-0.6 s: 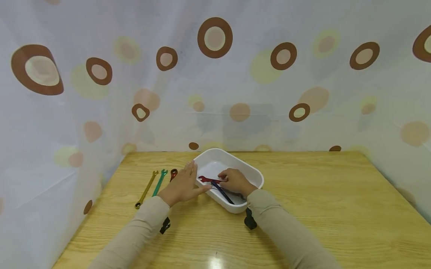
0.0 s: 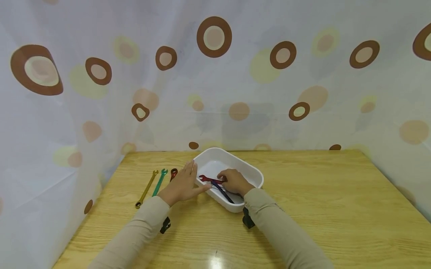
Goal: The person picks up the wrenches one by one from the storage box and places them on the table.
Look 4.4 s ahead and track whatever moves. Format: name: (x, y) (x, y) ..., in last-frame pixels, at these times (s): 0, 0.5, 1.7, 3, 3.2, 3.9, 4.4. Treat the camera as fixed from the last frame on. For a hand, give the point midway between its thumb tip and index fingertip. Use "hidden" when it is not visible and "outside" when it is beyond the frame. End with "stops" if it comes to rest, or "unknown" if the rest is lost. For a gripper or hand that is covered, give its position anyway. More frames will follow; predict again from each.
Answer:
red wrench: (223, 182) (224, 182) (223, 180) (227, 164) (233, 161) (270, 165) (277, 179)
right hand: (225, 180) (225, 180) (225, 178) (228, 159) (234, 156) (269, 158) (278, 173)

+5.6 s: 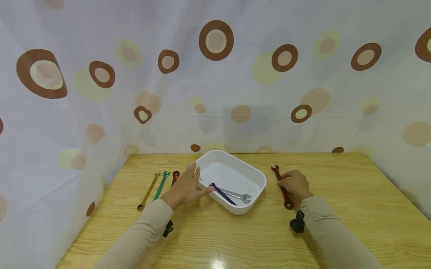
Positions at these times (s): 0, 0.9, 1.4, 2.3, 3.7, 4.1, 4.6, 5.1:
right hand: (282, 179) (282, 179) (281, 167) (239, 175) (231, 188) (231, 188) (231, 188) (230, 185)

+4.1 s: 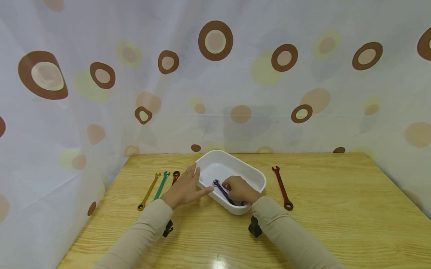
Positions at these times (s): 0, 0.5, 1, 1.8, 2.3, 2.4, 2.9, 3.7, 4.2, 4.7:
silver wrench: (230, 192) (229, 192) (228, 190) (250, 169) (273, 167) (278, 166) (295, 176) (297, 185) stops
right hand: (231, 189) (231, 188) (230, 185) (249, 160) (271, 158) (276, 159) (293, 169) (296, 179) stops

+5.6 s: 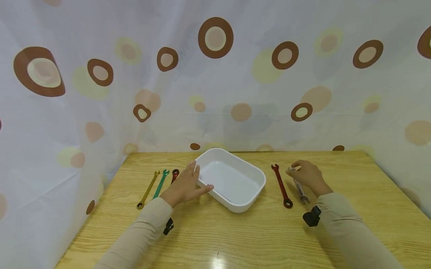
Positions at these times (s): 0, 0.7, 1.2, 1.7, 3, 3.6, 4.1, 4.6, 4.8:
purple wrench: hidden hidden hidden hidden (228, 190) (225, 190) (226, 179) (244, 167) (255, 164)
right hand: (290, 167) (236, 174) (226, 187) (226, 187) (232, 187) (228, 187) (229, 176) (244, 162) (255, 160)

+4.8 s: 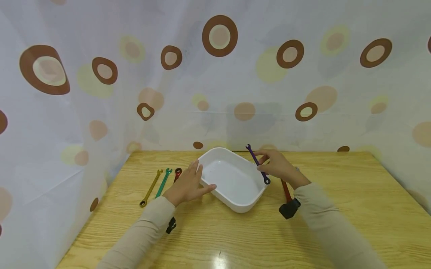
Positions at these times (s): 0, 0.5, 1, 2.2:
purple wrench: (258, 164) (288, 163) (314, 176) (317, 183)
right hand: (259, 160) (287, 159) (313, 172) (318, 180)

